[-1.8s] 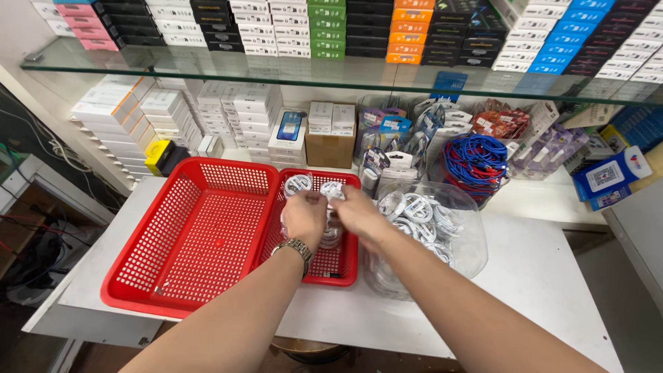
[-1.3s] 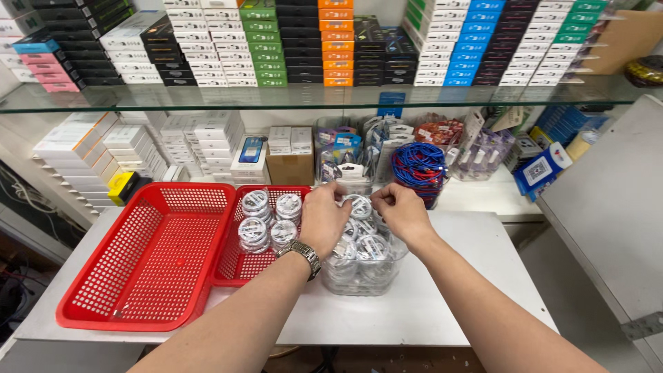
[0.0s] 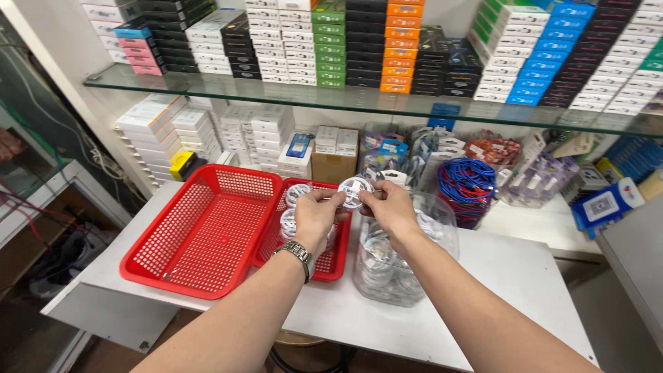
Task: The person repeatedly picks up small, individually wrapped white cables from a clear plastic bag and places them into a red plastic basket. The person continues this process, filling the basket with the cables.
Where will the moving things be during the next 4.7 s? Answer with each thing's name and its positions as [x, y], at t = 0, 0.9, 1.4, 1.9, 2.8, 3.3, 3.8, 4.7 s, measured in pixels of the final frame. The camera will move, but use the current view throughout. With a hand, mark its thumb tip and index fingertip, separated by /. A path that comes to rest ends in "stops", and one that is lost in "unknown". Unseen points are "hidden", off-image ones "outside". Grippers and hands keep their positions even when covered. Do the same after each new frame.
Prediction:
wrapped white cable coil: [353, 192] [292, 215] [298, 215] [288, 214] stops
wrapped white cable coil: hidden hidden hidden hidden [409, 203] [337, 190] [317, 215] [318, 220]
left hand: [344, 194]/[342, 193] [284, 214]/[283, 216] [287, 206]/[289, 204] [366, 187]/[368, 184] [403, 203]/[404, 191] [324, 191]/[318, 181] [303, 216]/[304, 211] [347, 181]/[350, 175]
right hand: [361, 193]/[365, 186] [301, 213]/[299, 207] [298, 211]/[292, 207] [389, 183]/[380, 176] [429, 217]/[427, 204] [351, 198]/[354, 187] [319, 217]/[322, 218] [360, 182]/[363, 176]

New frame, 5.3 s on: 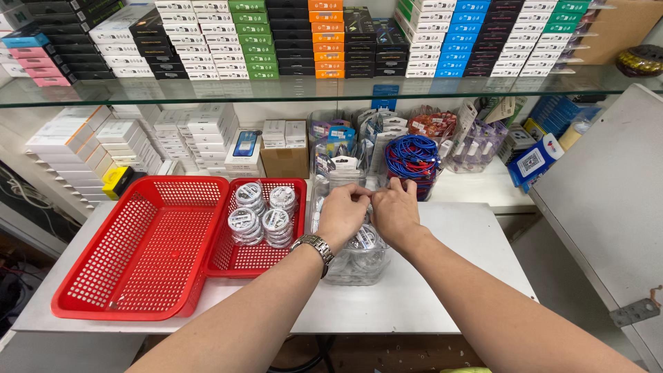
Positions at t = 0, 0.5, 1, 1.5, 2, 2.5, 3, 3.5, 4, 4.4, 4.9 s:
wrapped white cable coil: hidden [362, 188] [261, 205] [239, 250] [237, 247] [241, 257] [241, 257] [241, 257] hidden hidden hidden
wrapped white cable coil: hidden hidden hidden hidden hidden hidden [351, 214] [347, 202] [265, 206] [231, 241] [237, 248]
left hand: [365, 197]/[367, 195] [355, 185]/[355, 180] [247, 212]/[242, 211] [227, 253]/[230, 258] [225, 251]/[232, 253] [265, 195]/[275, 194] [337, 207]/[341, 205] [335, 209]/[331, 204] [252, 213]/[250, 208] [220, 254]/[226, 255] [229, 244]/[239, 247]
right hand: [376, 212]/[376, 206] [373, 184]/[369, 181] [270, 207]/[276, 191] [247, 249]/[249, 243] [239, 253]/[241, 250] [288, 187]/[280, 189] [361, 230]/[364, 220] [355, 197]/[354, 195] [277, 198]/[275, 193] [240, 237]/[242, 225] [244, 250]/[236, 242]

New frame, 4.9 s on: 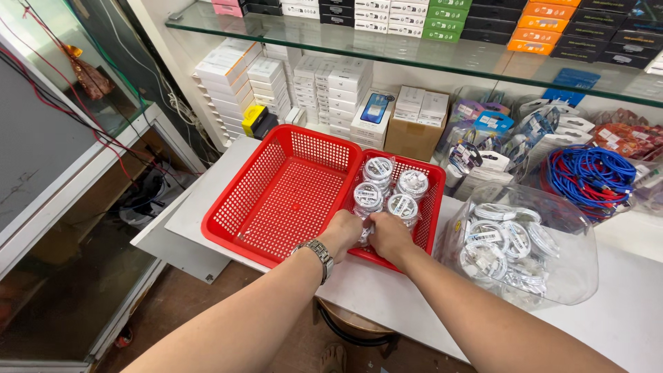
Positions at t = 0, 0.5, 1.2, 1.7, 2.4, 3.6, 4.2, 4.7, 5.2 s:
wrapped white cable coil: hidden hidden hidden [509, 251] [390, 197] [369, 230] stops
wrapped white cable coil: hidden hidden hidden hidden hidden hidden [509, 233] [466, 192] [391, 241]
left hand: [359, 224]/[366, 230] [388, 193]/[385, 181] [503, 245]/[498, 229] [498, 244]/[494, 230] [375, 197]/[366, 190] [435, 182]/[437, 174] [501, 205]/[499, 197] [436, 187]/[431, 179] [364, 219]/[362, 220]
right hand: [373, 236]/[365, 224] [410, 206]/[405, 194] [508, 254]/[509, 246] [519, 252]/[522, 236] [402, 199]/[405, 190] [449, 187]/[440, 183] [526, 235]/[526, 225] [486, 193]/[489, 182] [403, 235]/[402, 224]

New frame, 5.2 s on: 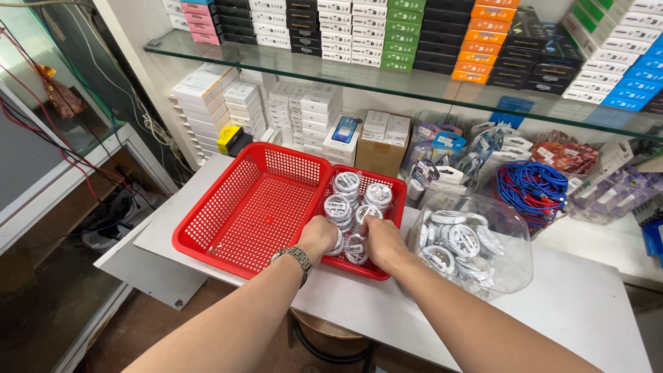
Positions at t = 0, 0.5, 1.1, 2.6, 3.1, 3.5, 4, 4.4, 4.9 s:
wrapped white cable coil: hidden hidden hidden [363, 241] [357, 250] [373, 258] stops
wrapped white cable coil: hidden hidden hidden hidden hidden hidden hidden [468, 196] [424, 195]
left hand: [331, 229]/[330, 231] [333, 235]/[328, 237] [423, 195]/[426, 190] [350, 241]/[349, 239] [347, 243]/[352, 243] [397, 184]/[400, 181] [443, 206]/[449, 203] [449, 192]/[449, 201] [412, 190]/[416, 184]
right hand: [367, 242]/[366, 233] [368, 250]/[361, 247] [440, 191]/[437, 185] [377, 227]/[374, 214] [373, 250]/[370, 248] [423, 193]/[420, 186] [466, 225]/[453, 213] [481, 196]/[483, 187] [435, 196]/[432, 184]

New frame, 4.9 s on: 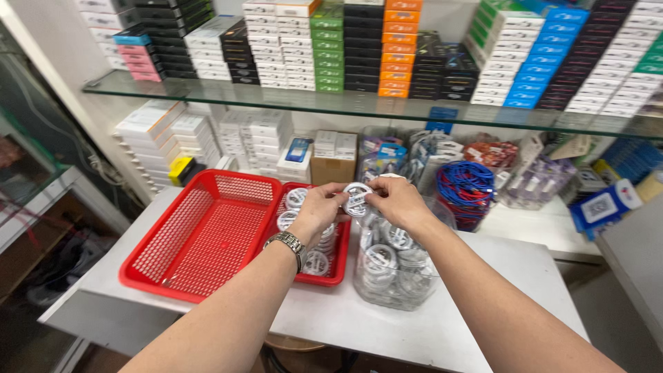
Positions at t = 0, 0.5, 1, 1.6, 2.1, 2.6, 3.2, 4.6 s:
clear plastic container: [402, 255] [402, 255] [402, 255] [404, 250] [464, 259] [466, 264] stops
wrapped white cable coil: [356, 198] [309, 247] [314, 259] [318, 259] stops
wrapped white cable coil: hidden hidden hidden [397, 231] [397, 231] [475, 245] [505, 228] [284, 246]
left hand: [346, 195]/[351, 189] [295, 246]/[297, 249] [305, 254]/[302, 255] [378, 225]/[367, 222] [431, 234]/[427, 223] [469, 233]/[467, 223] [494, 225]/[497, 221] [282, 246]/[282, 248]
right hand: [365, 198]/[363, 188] [322, 246]/[317, 237] [319, 260]/[321, 255] [436, 236]/[460, 214] [518, 257]/[514, 240] [499, 242]/[499, 239] [515, 228]/[510, 227] [293, 247]/[296, 242]

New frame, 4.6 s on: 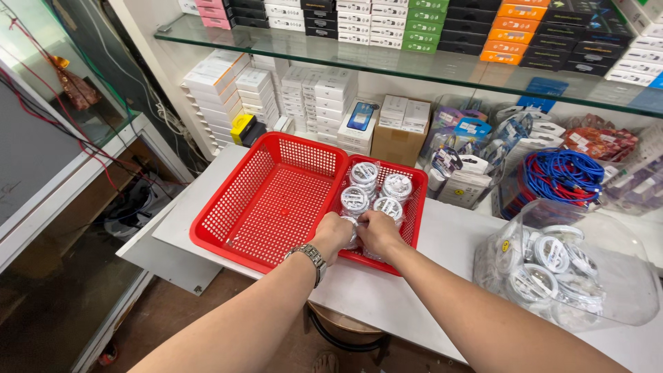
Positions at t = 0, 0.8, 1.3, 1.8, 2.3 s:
wrapped white cable coil: [350, 228] [366, 236] [366, 236] [366, 236] hidden
wrapped white cable coil: hidden [576, 258] [582, 263] [567, 218] [393, 238]
left hand: [348, 228]/[346, 229] [564, 230]/[560, 221] [577, 244]/[569, 226] [519, 204]/[517, 197] [375, 236]/[373, 229]
right hand: [358, 229]/[360, 223] [577, 224]/[577, 218] [572, 257]/[577, 242] [568, 216]/[571, 195] [404, 238]/[398, 229]

